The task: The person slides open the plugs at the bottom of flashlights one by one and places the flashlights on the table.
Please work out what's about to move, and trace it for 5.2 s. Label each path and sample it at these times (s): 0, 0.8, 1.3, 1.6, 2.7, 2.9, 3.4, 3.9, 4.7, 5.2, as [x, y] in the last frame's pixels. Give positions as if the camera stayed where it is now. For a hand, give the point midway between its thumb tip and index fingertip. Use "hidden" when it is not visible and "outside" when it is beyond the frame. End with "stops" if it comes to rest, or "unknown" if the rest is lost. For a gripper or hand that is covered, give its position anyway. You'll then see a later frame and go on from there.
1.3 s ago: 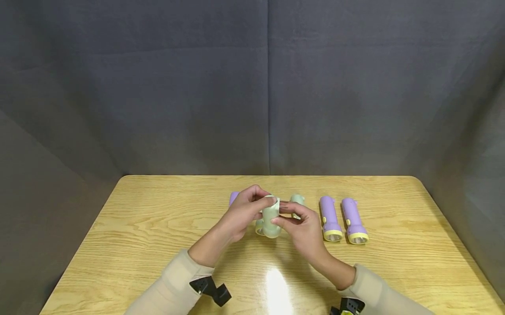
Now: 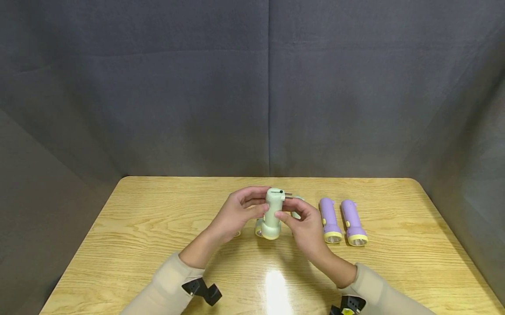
green flashlight with yellow rim: [273, 214] [272, 215] [271, 214] [269, 214] [265, 210] [266, 210] [268, 207] [264, 207] [244, 203] [229, 203]
left hand: [270, 195] [270, 198] [269, 196] [266, 193] [261, 190] [261, 191] [262, 192] [259, 192] [241, 191] [226, 191]
right hand: [276, 205] [276, 204] [277, 202] [276, 205] [269, 216] [269, 216] [272, 213] [268, 211] [249, 207] [234, 206]

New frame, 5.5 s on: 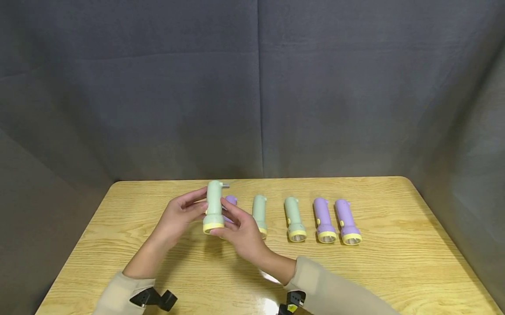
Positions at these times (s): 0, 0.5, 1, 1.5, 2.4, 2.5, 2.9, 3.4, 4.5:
green flashlight with yellow rim: [214, 207] [200, 208] [188, 208] [180, 212] [169, 216] [169, 217] [169, 218] [167, 218] [163, 216]
left hand: [212, 194] [200, 195] [188, 197] [181, 200] [171, 203] [172, 203] [172, 204] [170, 205] [166, 203]
right hand: [220, 210] [207, 211] [195, 211] [186, 212] [176, 218] [176, 218] [176, 219] [173, 220] [169, 217]

